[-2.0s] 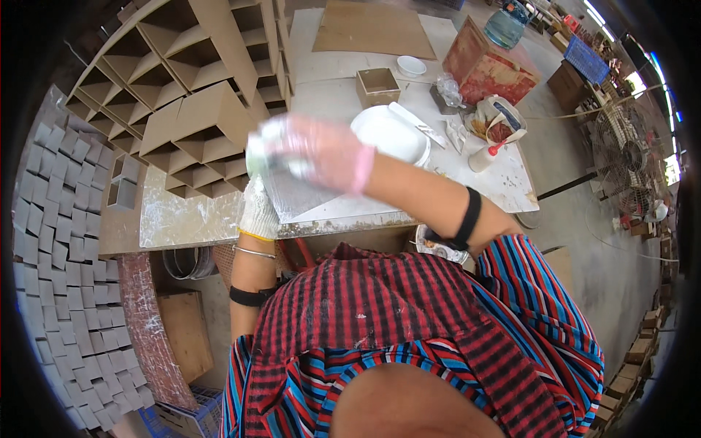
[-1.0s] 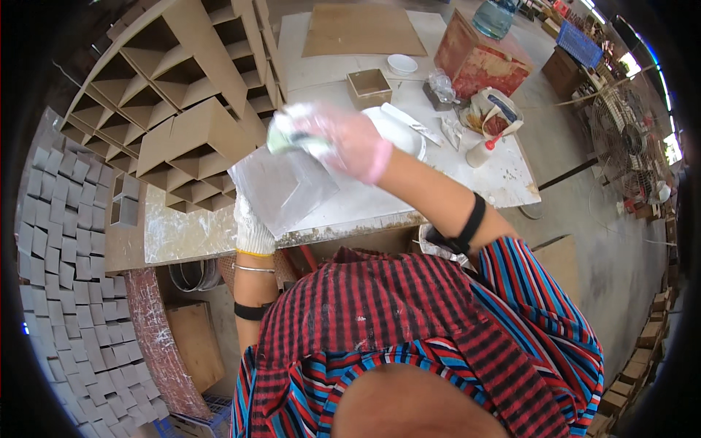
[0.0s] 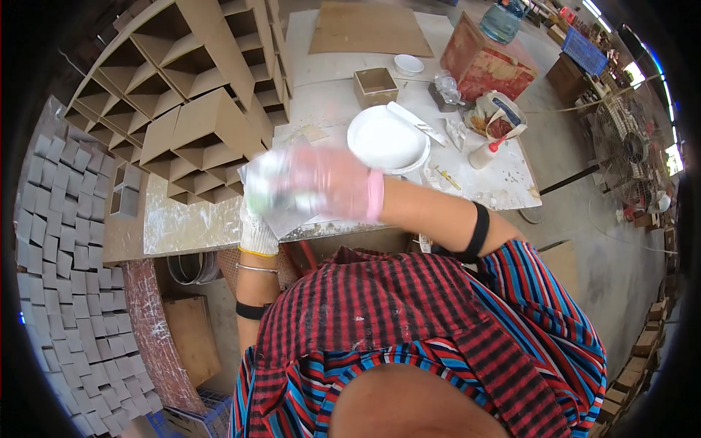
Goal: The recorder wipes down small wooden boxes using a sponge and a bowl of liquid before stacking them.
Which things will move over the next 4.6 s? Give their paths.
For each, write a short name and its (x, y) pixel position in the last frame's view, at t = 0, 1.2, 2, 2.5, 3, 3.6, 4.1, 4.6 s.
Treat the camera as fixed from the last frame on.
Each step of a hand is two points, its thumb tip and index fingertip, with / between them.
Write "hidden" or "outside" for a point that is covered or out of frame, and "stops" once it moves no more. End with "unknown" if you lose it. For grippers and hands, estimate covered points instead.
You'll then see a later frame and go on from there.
small square wooden box: (283, 199) (280, 162) (271, 190) (269, 173) (280, 139) (279, 133) (286, 144) (281, 169)
pale green sponge cloth: (268, 192) (337, 125) (390, 145) (399, 134) (320, 153) (328, 120) (324, 141) (281, 122)
left hand: (254, 184)/(272, 170) (239, 174)/(257, 154) (284, 197)/(267, 182) (274, 183)/(263, 170) (293, 148)/(283, 129) (279, 140)/(282, 121) (300, 145)/(294, 124) (267, 152)/(283, 137)
right hand: (291, 186)/(259, 173) (338, 139)/(332, 113) (400, 149)/(391, 145) (396, 136)/(397, 127) (348, 166)/(326, 138) (351, 152)/(331, 124) (346, 153)/(323, 134) (314, 151)/(287, 125)

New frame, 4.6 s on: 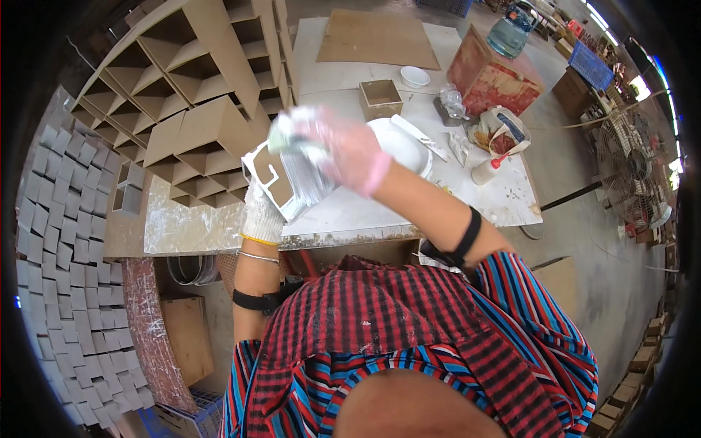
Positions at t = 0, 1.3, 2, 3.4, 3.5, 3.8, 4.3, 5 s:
small square wooden box: (287, 177) (304, 201) (283, 179) (282, 179) (286, 174) (303, 183) (312, 203) (305, 174)
pale green sponge cloth: (289, 134) (255, 176) (305, 214) (304, 196) (300, 207) (297, 126) (279, 188) (316, 141)
left hand: (274, 160)/(291, 146) (272, 167)/(292, 162) (252, 162)/(280, 153) (253, 162)/(274, 150) (259, 160)/(279, 149) (314, 180)/(302, 154) (305, 191)/(297, 167) (280, 187)/(292, 169)
right hand: (319, 163)/(295, 137) (284, 183)/(252, 170) (325, 223)/(300, 210) (338, 197)/(320, 186) (332, 202)/(313, 196) (312, 140)/(294, 122) (304, 197)/(274, 182) (321, 135)/(316, 118)

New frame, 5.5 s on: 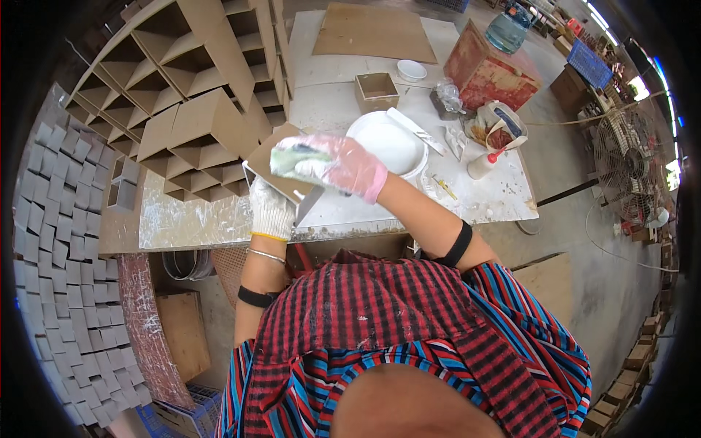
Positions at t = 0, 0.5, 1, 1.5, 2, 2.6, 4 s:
small square wooden box: (283, 175) (278, 160) (277, 154) (289, 168) (294, 171) (290, 166) (299, 178)
pale green sponge cloth: (294, 162) (291, 185) (297, 170) (296, 116) (293, 116) (280, 209) (279, 225)
left hand: (268, 162)/(281, 148) (264, 165)/(275, 152) (296, 157)/(297, 145) (278, 156)/(284, 145) (253, 160)/(274, 145) (264, 164)/(288, 153) (291, 183)/(295, 168)
right hand: (297, 174)/(284, 147) (313, 204)/(287, 186) (316, 188)/(295, 167) (322, 141)/(301, 117) (321, 137)/(293, 108) (301, 206)/(270, 193) (309, 217)/(273, 221)

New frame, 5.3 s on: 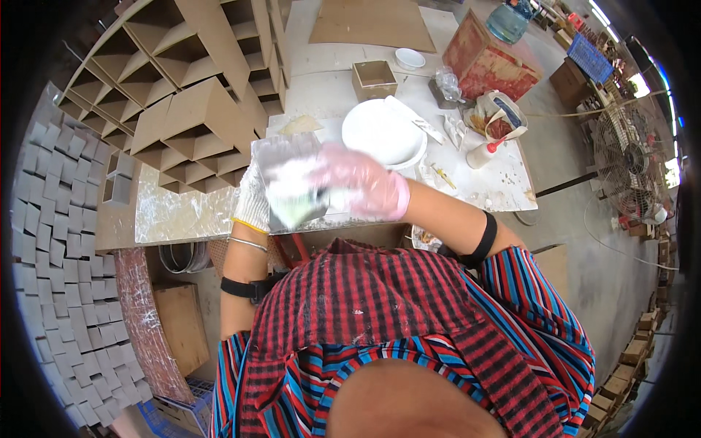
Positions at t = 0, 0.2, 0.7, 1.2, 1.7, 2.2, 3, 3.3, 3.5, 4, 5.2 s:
small square wooden box: (289, 173) (295, 175) (306, 182) (310, 167) (285, 161) (275, 150) (277, 157) (283, 158) (281, 146) (291, 170) (308, 173)
pale green sponge cloth: (296, 199) (299, 194) (278, 208) (325, 105) (315, 127) (322, 120) (291, 122) (295, 114) (281, 178) (264, 137) (286, 122)
left hand: (283, 153)/(298, 142) (283, 158)/(301, 147) (310, 195)/(302, 169) (275, 172)/(287, 158) (292, 165)/(287, 147) (279, 150)/(285, 132) (268, 150)/(278, 131) (251, 150)/(271, 135) (254, 151)/(272, 138) (262, 146)/(282, 138) (275, 157)/(291, 149)
right hand: (328, 211)/(289, 197) (333, 196)/(291, 175) (306, 205)/(274, 201) (327, 101)/(334, 86) (335, 140)/(312, 117) (333, 150)/(313, 133) (325, 142)/(298, 120) (310, 134)/(292, 119) (311, 182)/(275, 166) (297, 166)/(262, 144) (303, 139)/(278, 112)

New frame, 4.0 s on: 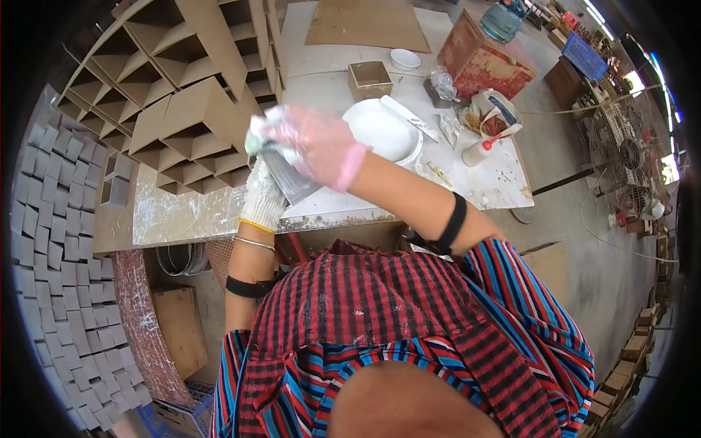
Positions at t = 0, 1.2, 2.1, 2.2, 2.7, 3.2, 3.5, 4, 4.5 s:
small square wooden box: (289, 170) (306, 172) (308, 184) (310, 188) (310, 186) (315, 188) (313, 187) (311, 191) (319, 192)
pale green sponge cloth: (263, 136) (285, 120) (291, 137) (303, 112) (311, 105) (294, 121) (323, 113) (322, 142) (285, 119)
left hand: (261, 146)/(280, 138) (274, 157)/(290, 148) (283, 162)/(298, 157) (275, 166)/(292, 160) (269, 165)/(290, 160) (285, 171)/(294, 162) (279, 179)/(292, 169) (276, 172)/(294, 163) (285, 177)/(299, 173)
right hand: (296, 164)/(261, 142) (302, 136)/(277, 110) (315, 153)/(290, 137) (317, 131)/(295, 112) (321, 124)/(300, 100) (302, 141)/(281, 113) (330, 106)/(320, 97) (326, 154)/(312, 124) (307, 134)/(278, 108)

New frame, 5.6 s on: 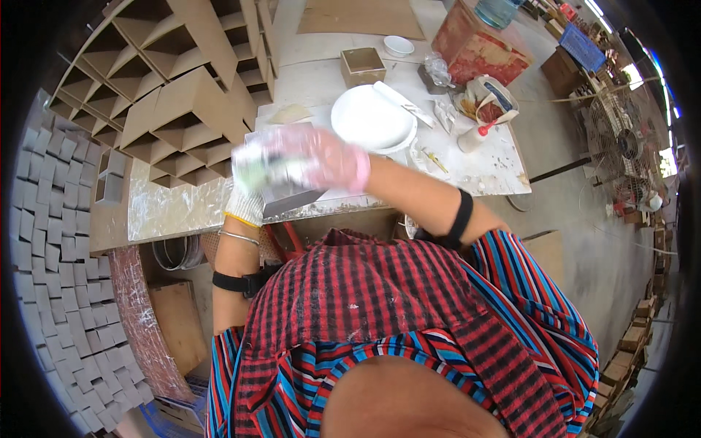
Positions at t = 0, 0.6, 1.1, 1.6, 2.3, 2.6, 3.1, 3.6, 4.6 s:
small square wooden box: (287, 173) (292, 171) (268, 153) (263, 162) (306, 229) (254, 268) (184, 300) (139, 284) (125, 209)
pale green sponge cloth: (255, 171) (275, 123) (353, 132) (380, 147) (247, 177) (239, 178) (263, 226) (246, 232) (211, 276)
left hand: (268, 148)/(280, 140) (267, 145)/(282, 135) (237, 166)/(255, 147) (238, 175)/(251, 155) (299, 246)/(294, 230) (279, 283)/(268, 266) (191, 311)/(186, 299) (118, 289)/(122, 277) (113, 193)/(123, 193)
right hand: (284, 177)/(249, 159) (291, 141)/(265, 125) (357, 141)/(349, 118) (385, 149)/(381, 127) (265, 181)/(230, 168) (243, 182)/(222, 162) (259, 226)/(262, 203) (243, 231)/(239, 217) (208, 273)/(216, 258)

